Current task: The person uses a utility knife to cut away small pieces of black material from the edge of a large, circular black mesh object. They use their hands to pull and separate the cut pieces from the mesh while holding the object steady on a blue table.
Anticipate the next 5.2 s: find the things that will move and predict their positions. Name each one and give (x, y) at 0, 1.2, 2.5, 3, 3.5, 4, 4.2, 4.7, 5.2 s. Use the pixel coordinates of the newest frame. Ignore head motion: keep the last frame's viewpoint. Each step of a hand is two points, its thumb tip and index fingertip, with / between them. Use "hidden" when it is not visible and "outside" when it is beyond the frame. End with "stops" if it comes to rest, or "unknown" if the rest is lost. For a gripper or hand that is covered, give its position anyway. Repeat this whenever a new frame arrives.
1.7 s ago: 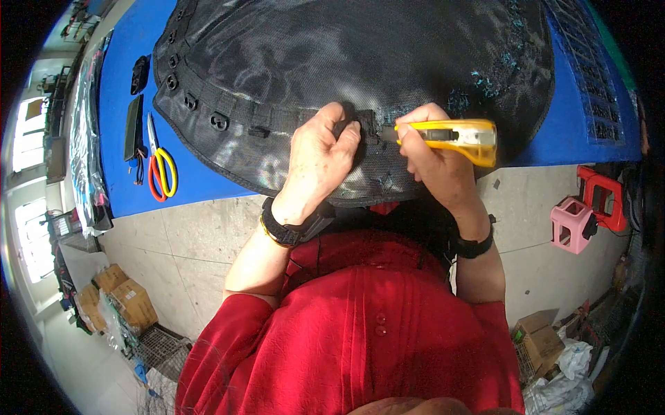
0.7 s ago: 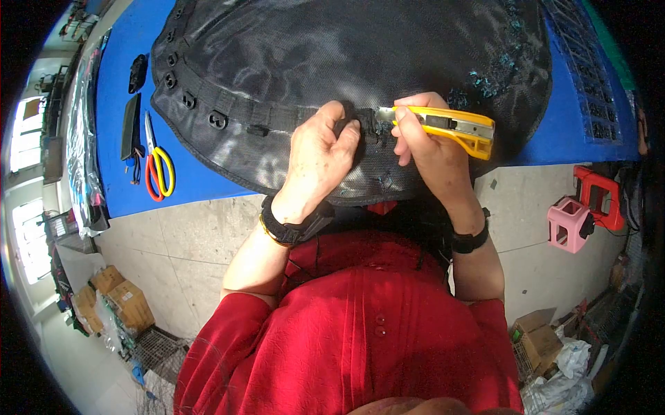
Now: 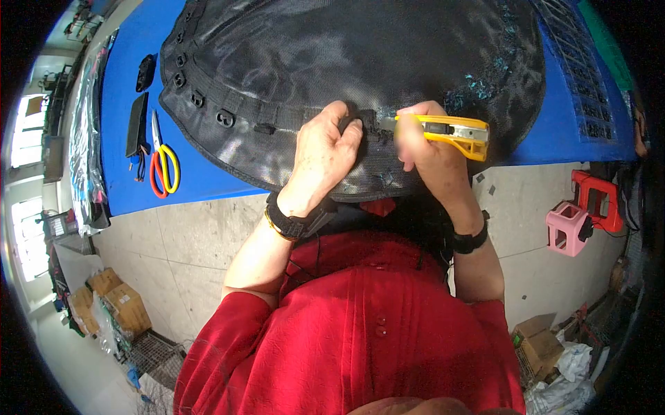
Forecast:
yellow utility knife: (439, 131) (440, 122) (442, 117) (440, 114) (438, 115) (441, 124) (441, 125) (444, 115) (438, 109)
right hand: (402, 121)/(399, 118) (399, 108)/(396, 104) (407, 104)/(402, 101) (400, 106)/(394, 103) (400, 109)/(394, 107) (403, 117)/(396, 112) (404, 117)/(398, 114) (408, 104)/(401, 100) (401, 101)/(395, 98)

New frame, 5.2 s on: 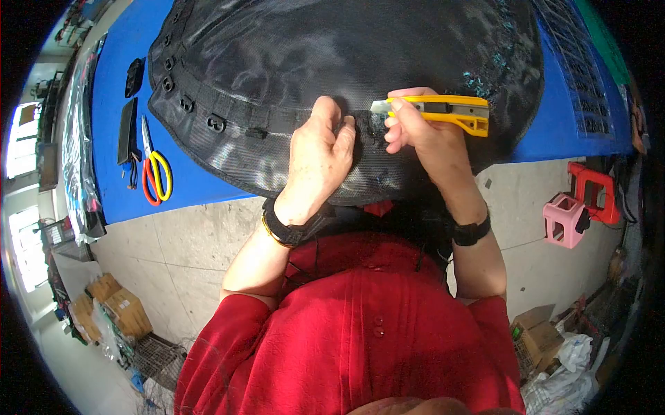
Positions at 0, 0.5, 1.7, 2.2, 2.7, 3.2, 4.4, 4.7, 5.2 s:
yellow utility knife: (436, 109) (437, 112) (455, 119) (453, 118) (452, 118) (442, 128) (436, 119) (436, 124) (439, 129)
right hand: (397, 101)/(391, 98) (397, 105)/(391, 101) (420, 110)/(411, 103) (418, 106)/(409, 99) (436, 101)/(409, 103) (416, 113)/(412, 106) (411, 107)/(405, 101) (412, 116)/(408, 111) (415, 122)/(410, 117)

